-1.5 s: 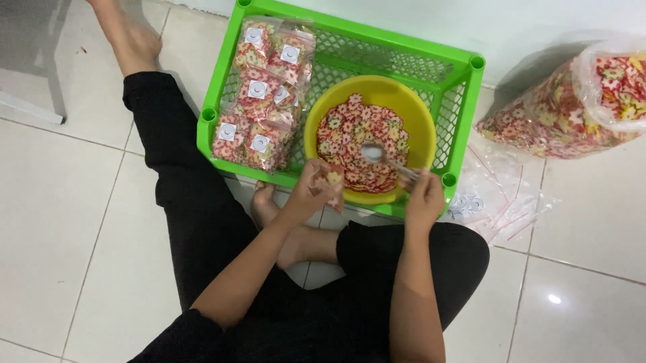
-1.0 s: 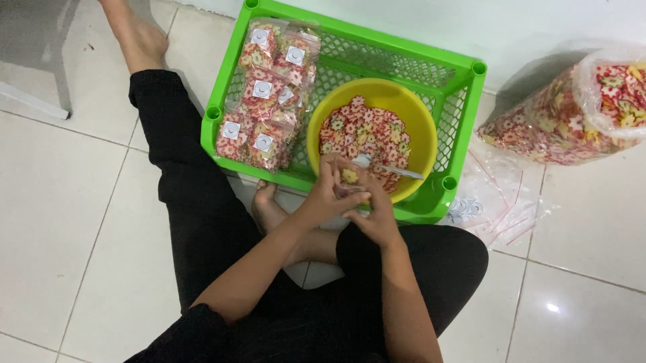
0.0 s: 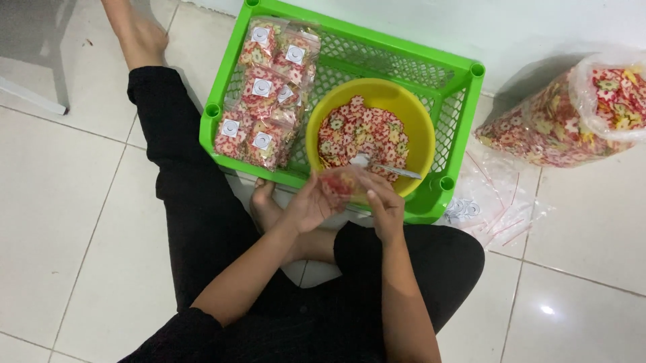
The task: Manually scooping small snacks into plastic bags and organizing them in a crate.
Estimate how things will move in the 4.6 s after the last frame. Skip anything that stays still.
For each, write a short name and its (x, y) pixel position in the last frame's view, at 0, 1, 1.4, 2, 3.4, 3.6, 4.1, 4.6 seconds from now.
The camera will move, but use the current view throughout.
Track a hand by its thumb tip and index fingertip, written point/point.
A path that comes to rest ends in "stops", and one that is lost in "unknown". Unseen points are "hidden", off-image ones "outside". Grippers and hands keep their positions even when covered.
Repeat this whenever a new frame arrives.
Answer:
metal spoon: (382, 166) (382, 166) (382, 166) (382, 166) (378, 168) (378, 166) (387, 160) (375, 152)
small clear zip bag of snacks: (348, 186) (347, 190) (342, 196) (330, 218) (324, 189) stops
left hand: (313, 165)/(341, 175) (339, 177)/(345, 181) (334, 193)/(330, 190) (305, 182)/(345, 206) (339, 199)/(328, 172) (342, 203)/(327, 181) (344, 204)/(332, 174) (345, 202)/(330, 185)
right hand: (368, 188)/(363, 175) (367, 181)/(368, 177) (367, 188)/(366, 181) (349, 209)/(347, 210) (409, 174)/(411, 174) (400, 180)/(409, 175) (413, 162)/(407, 164) (390, 164)/(384, 160)

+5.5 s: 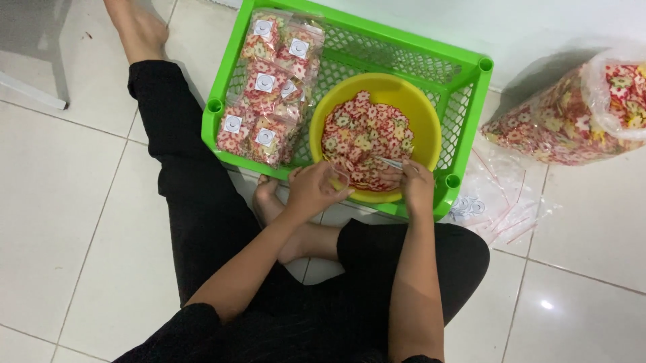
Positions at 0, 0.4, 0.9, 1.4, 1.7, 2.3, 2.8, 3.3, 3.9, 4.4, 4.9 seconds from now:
metal spoon: (385, 161) (390, 160) (369, 173) (398, 157) (400, 164) (386, 160) (381, 164) (387, 170) (386, 174) (401, 151) (387, 154)
small clear zip bag of snacks: (336, 180) (343, 168) (340, 176) (338, 180) stops
left hand: (352, 194)/(337, 177) (360, 179)/(334, 167) (359, 185)/(335, 159) (351, 195)/(335, 165) (351, 195)/(334, 165) (353, 195)/(335, 168) (352, 193)/(334, 168) (353, 193)/(332, 168) (353, 192)/(333, 164) (351, 194)/(332, 167) (348, 194)/(332, 165)
right hand: (398, 159)/(392, 157) (422, 169)/(413, 164) (408, 175)/(397, 175) (415, 158)/(408, 163) (428, 158)/(416, 167) (408, 155)/(397, 163) (410, 158)/(387, 164) (431, 169)/(406, 169) (432, 175)/(407, 174) (436, 169)/(421, 159) (410, 154)/(396, 159)

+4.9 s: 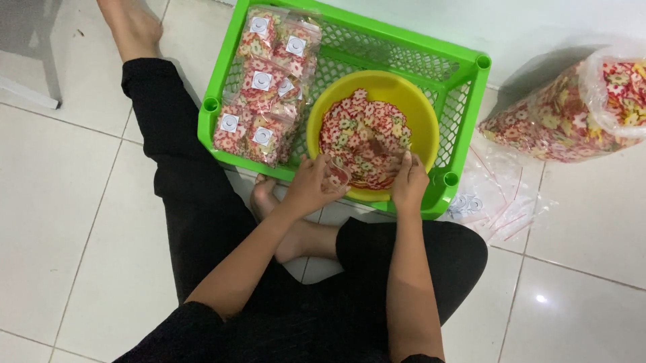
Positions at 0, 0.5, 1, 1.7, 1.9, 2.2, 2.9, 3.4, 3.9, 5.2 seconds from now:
metal spoon: (387, 152) (388, 159) (395, 162) (367, 180) (389, 166) (398, 154) (383, 151) (380, 157) (378, 163) (397, 144)
right hand: (409, 152)/(396, 157) (406, 153)/(392, 161) (437, 161)/(414, 157) (397, 180)/(380, 179) (430, 177)/(412, 169) (413, 160)/(404, 159) (406, 155)/(391, 153) (399, 155)/(388, 157) (410, 158)/(391, 160) (420, 147)/(406, 149)

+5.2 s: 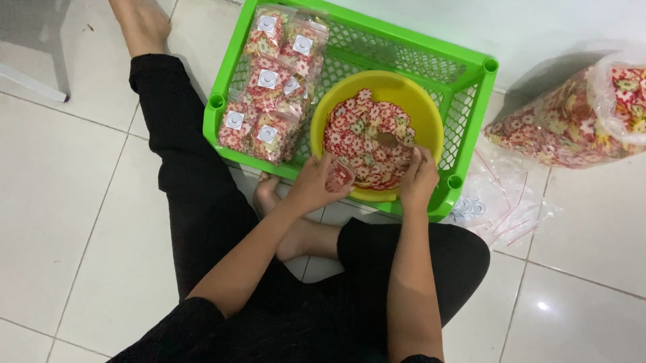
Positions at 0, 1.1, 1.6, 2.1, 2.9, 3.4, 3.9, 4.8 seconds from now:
metal spoon: (401, 144) (390, 157) (381, 167) (403, 153) (390, 156) stops
small clear zip bag of snacks: (339, 176) (340, 176) (340, 174) (326, 176) (341, 186) (355, 177) (359, 171) (359, 179)
left hand: (353, 192)/(337, 164) (354, 191)/(337, 164) (353, 189)/(338, 162) (345, 185)/(332, 162) (350, 187)/(365, 158) (352, 210)/(354, 174) (351, 179)/(352, 165) (352, 177)/(352, 179)
right hand: (424, 148)/(410, 150) (425, 146)/(405, 152) (405, 153)/(387, 171) (435, 156)/(420, 157) (332, 208)/(342, 184) (340, 188)/(348, 167) (366, 167)/(369, 147) (376, 167)/(370, 151)

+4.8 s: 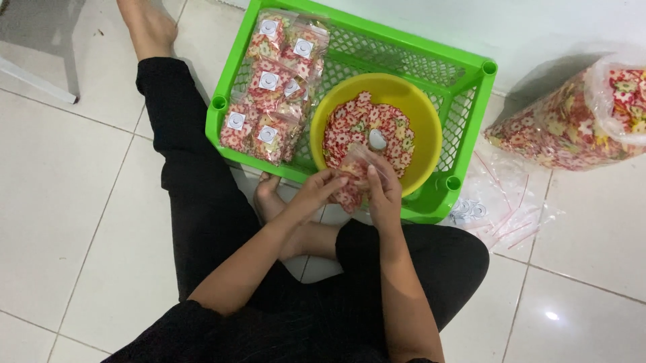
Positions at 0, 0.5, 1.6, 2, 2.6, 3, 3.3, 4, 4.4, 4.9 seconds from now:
metal spoon: (380, 147) (380, 147) (380, 147) (381, 154) (388, 146) (380, 156) (380, 157) (392, 166) (383, 173) (383, 176)
small clear zip bag of snacks: (356, 178) (348, 188) (335, 193) (331, 191) (327, 194) (327, 196) (326, 192) (333, 192) (334, 193) (337, 197)
left hand: (350, 177)/(350, 179) (343, 170)/(350, 185) (329, 181)/(349, 186) (323, 177)/(343, 183) (319, 180)/(338, 188) (321, 182)/(339, 190) (319, 176)/(338, 186) (329, 174)/(347, 183) (329, 167)/(352, 176) (319, 179)/(353, 183)
right hand: (373, 166)/(368, 152) (341, 186)/(361, 149) (379, 166)/(383, 160) (388, 179)/(391, 172) (407, 152)/(400, 156) (401, 152)/(391, 159) (414, 152)/(401, 158) (442, 160)/(423, 164) (427, 168)/(404, 170) (434, 173)/(406, 174)

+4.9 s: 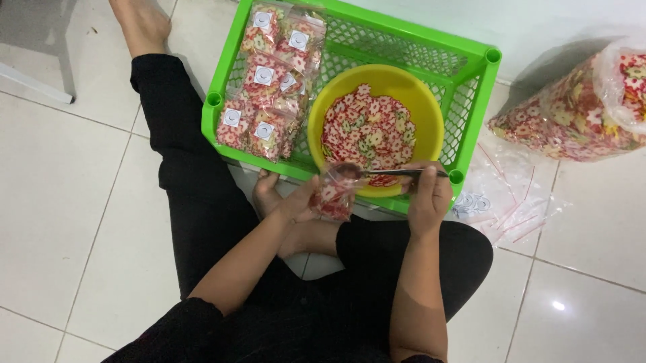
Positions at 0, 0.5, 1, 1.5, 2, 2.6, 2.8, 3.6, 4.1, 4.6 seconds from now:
metal spoon: (382, 171) (395, 153) (377, 149) (377, 149) (377, 149) (377, 149) (377, 149) (377, 150) (395, 143) (385, 146)
small clear zip bag of snacks: (336, 193) (337, 188) (338, 185) (337, 194) (338, 199) (340, 193) (347, 184) (338, 180) (335, 183) (327, 184)
left hand: (318, 175)/(352, 179) (340, 195)/(344, 171) (340, 180)/(342, 155) (345, 191)/(350, 186) (344, 181)/(348, 191) (343, 180)/(352, 175) (346, 192)/(352, 178) (317, 168)/(346, 167) (328, 191)/(338, 168) (330, 196)/(332, 171)
right hand: (434, 167)/(405, 168) (404, 162)/(407, 164) (351, 174)/(340, 168) (339, 184)/(335, 177) (346, 183)/(340, 177) (353, 172)/(350, 166) (363, 164)/(356, 158) (373, 166)/(385, 164) (410, 170)/(405, 153) (402, 165)/(394, 155)

